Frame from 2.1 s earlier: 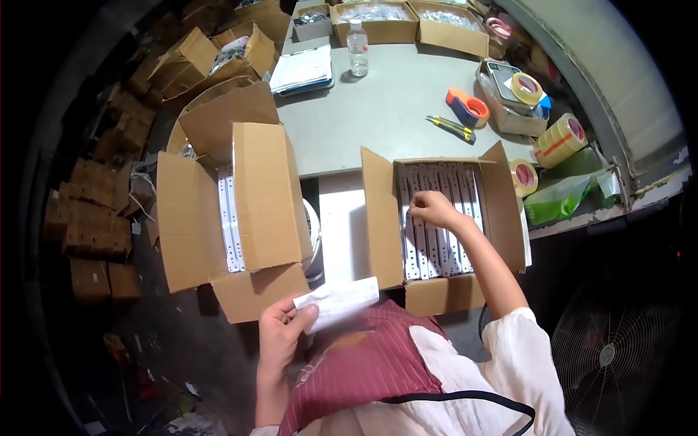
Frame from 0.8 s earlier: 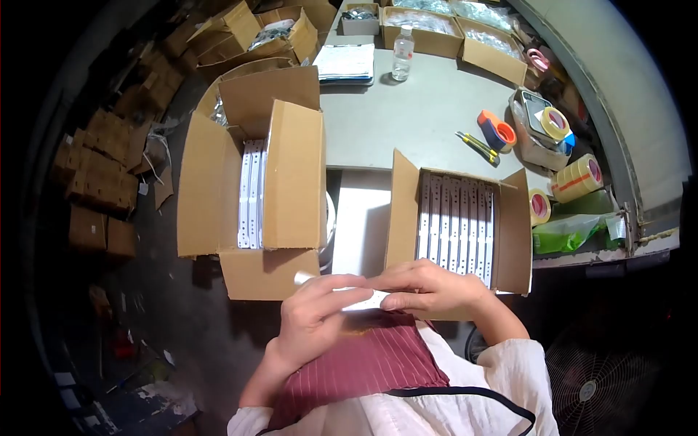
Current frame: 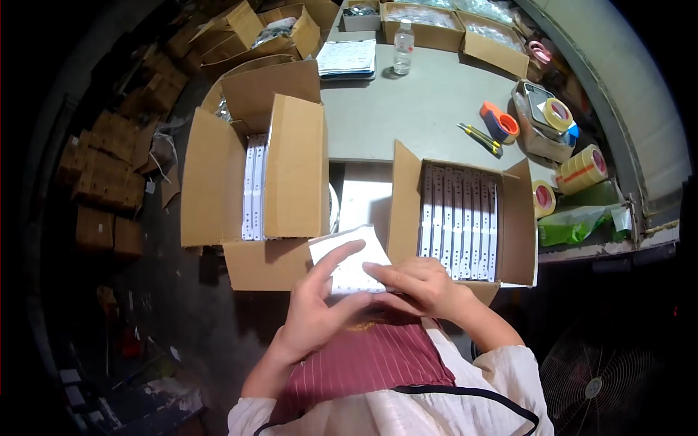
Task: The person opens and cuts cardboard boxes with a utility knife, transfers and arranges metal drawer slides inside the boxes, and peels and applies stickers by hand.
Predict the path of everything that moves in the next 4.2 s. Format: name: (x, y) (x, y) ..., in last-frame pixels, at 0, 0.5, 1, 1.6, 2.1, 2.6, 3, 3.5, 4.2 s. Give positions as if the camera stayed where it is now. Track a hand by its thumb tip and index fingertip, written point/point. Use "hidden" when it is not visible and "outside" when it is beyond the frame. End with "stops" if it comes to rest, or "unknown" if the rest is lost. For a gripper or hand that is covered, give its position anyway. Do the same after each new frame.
white sticker sheet: (351, 265) (367, 270) (368, 264) (350, 263) (357, 257) (362, 235) (371, 226) (382, 232) (389, 239)
left hand: (367, 296)/(360, 251) (361, 282)/(357, 273) (370, 276)/(364, 263) (356, 269)/(358, 259) (347, 246)/(344, 241) (347, 227)/(344, 223) (357, 217)/(353, 211) (372, 227)/(369, 222) (378, 225)/(375, 221)
right hand: (379, 297)/(370, 269) (397, 284)/(395, 269) (400, 281)/(407, 268) (402, 266)/(399, 257) (451, 202)/(450, 197) (459, 197)/(461, 193) (463, 204)/(465, 200) (408, 225)/(406, 212) (474, 205)/(474, 204)

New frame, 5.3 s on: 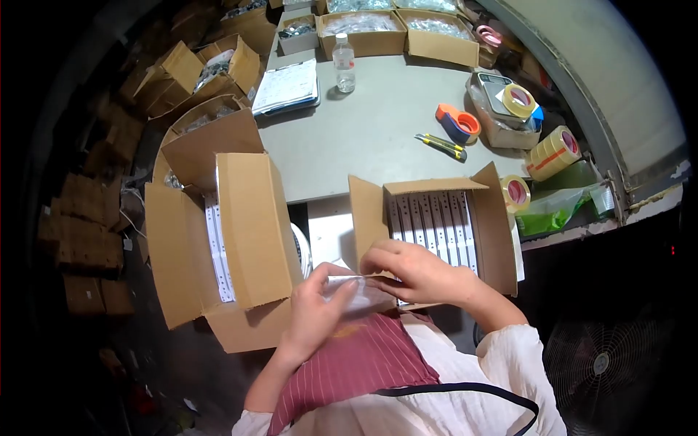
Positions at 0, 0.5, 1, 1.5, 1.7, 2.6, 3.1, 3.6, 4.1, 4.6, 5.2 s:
white sticker sheet: (362, 293) (356, 289) (353, 289) (355, 289) (352, 289) (265, 314) (224, 321) (216, 314) (215, 320) (195, 323) (154, 320)
bundle of white drawer slides: hidden hidden hidden hidden hidden (459, 239) (459, 241) (461, 238) (461, 238) (397, 288) (206, 253)
left hand: (352, 284)/(349, 278) (342, 277)/(340, 273) (340, 277)/(339, 274) (336, 279)/(335, 271) (333, 278)/(331, 271) (232, 309)/(237, 298) (195, 311)/(199, 306) (189, 305)/(195, 295) (187, 316)/(191, 306) (162, 324)/(166, 317) (139, 328)/(144, 319)
right hand: (376, 283)/(373, 270) (433, 238)/(424, 230) (461, 217)/(461, 216) (469, 219)/(467, 215) (469, 217)/(468, 216) (446, 267)/(469, 243) (456, 276)/(473, 252) (451, 279)/(478, 244) (452, 277)/(472, 252) (394, 352)/(407, 304) (202, 291)/(214, 268)

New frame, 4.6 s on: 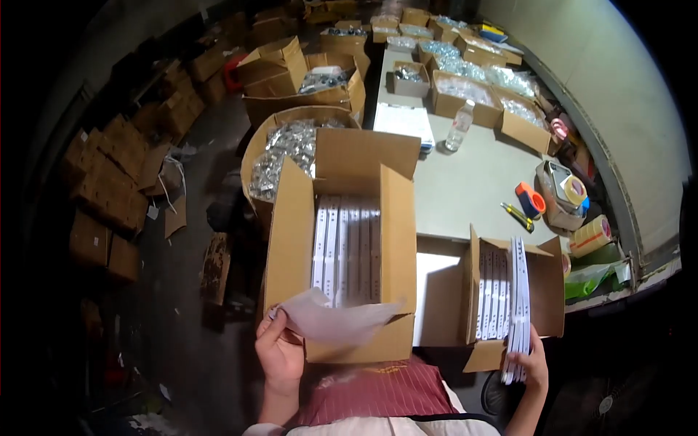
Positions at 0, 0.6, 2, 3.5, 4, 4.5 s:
white sticker sheet: (333, 320) (251, 307) (316, 311) (328, 313) (310, 323) (294, 323)
bundle of white drawer slides: (518, 310) (347, 252) (353, 251) hidden hidden hidden
bundle of white drawer slides: hidden hidden hidden (517, 292) (511, 306) (459, 285)
left hand: (277, 314)/(286, 307) (219, 310)/(231, 301) (300, 322)/(302, 315) (295, 316)/(298, 305) (282, 318)/(289, 309) (267, 313)/(272, 307)
right hand: (510, 358)/(514, 324) (331, 290)/(344, 269) (361, 288)/(355, 277) (498, 319)/(514, 310) (505, 335)/(504, 329) (444, 309)/(448, 309)

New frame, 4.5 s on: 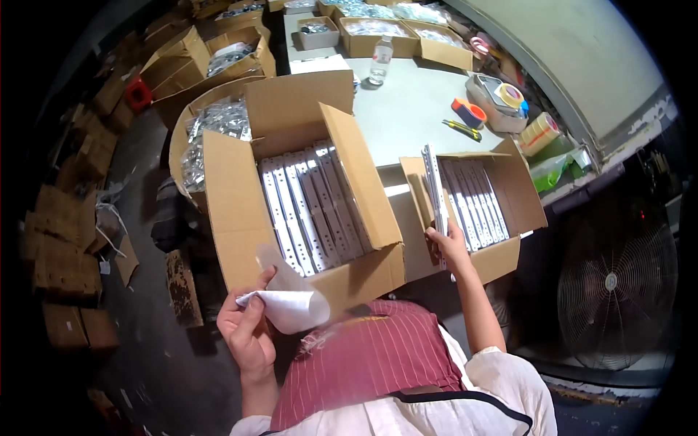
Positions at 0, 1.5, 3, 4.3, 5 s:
white sticker sheet: (288, 298) (274, 311) (269, 302) hidden hidden
bundle of white drawer slides: (435, 202) (319, 204) (309, 197) hidden hidden
single white drawer slide: hidden (460, 225) (460, 225) (460, 225) (455, 265)
left hand: (254, 298)/(256, 290) (241, 300)/(248, 293) (239, 295)/(246, 286) (440, 275)/(428, 278) (418, 247)/(410, 251)
right hand: (429, 230)/(433, 229) (332, 245)/(330, 224) (320, 232)/(318, 201) (441, 325)/(440, 325) (440, 266)/(442, 265)

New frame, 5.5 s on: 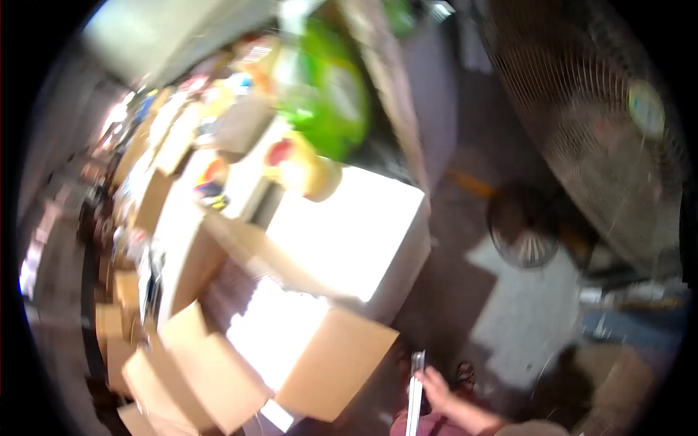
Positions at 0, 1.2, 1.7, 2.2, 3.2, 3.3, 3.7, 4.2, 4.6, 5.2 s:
single white drawer slide: (416, 398) (174, 415) (171, 422) (177, 418) hidden hidden hidden hidden hidden hidden
bundle of white drawer slides: hidden hidden hidden hidden hidden (206, 357) (240, 326) (246, 319) (198, 351) outside
left hand: (240, 392)/(250, 392) outside outside outside outside outside stops
right hand: (413, 376)/(409, 375) (190, 431)/(174, 413) (185, 433)/(171, 424) (185, 428)/(181, 423) (149, 425)/(149, 420) (205, 369)/(213, 354) (259, 354)/(259, 334) (255, 341)/(259, 320) (201, 363)/(214, 359) outside

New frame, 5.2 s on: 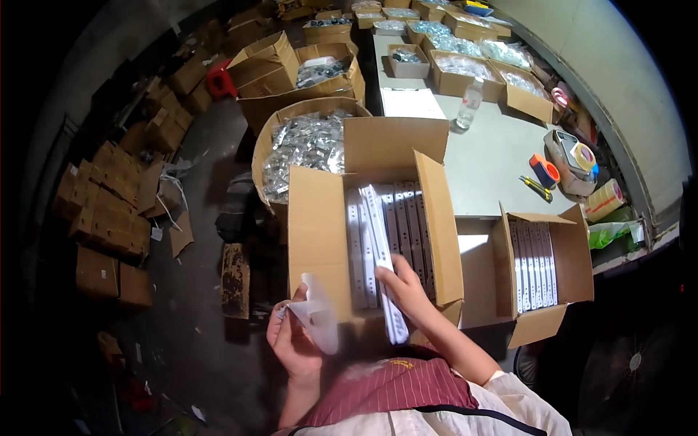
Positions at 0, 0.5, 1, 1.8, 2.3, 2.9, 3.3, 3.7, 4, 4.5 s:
bundle of white drawer slides: (383, 262) (361, 244) (356, 249) (359, 249) (358, 245) (360, 252) stops
right hand: (380, 270)/(380, 269) (352, 258)/(370, 236) (354, 275)/(364, 248) (371, 291)/(374, 255) (360, 291)/(364, 258) (366, 275)/(373, 243) (372, 281)/(369, 247) (351, 205)/(359, 194) (353, 200)/(354, 189) (350, 193)/(358, 187)

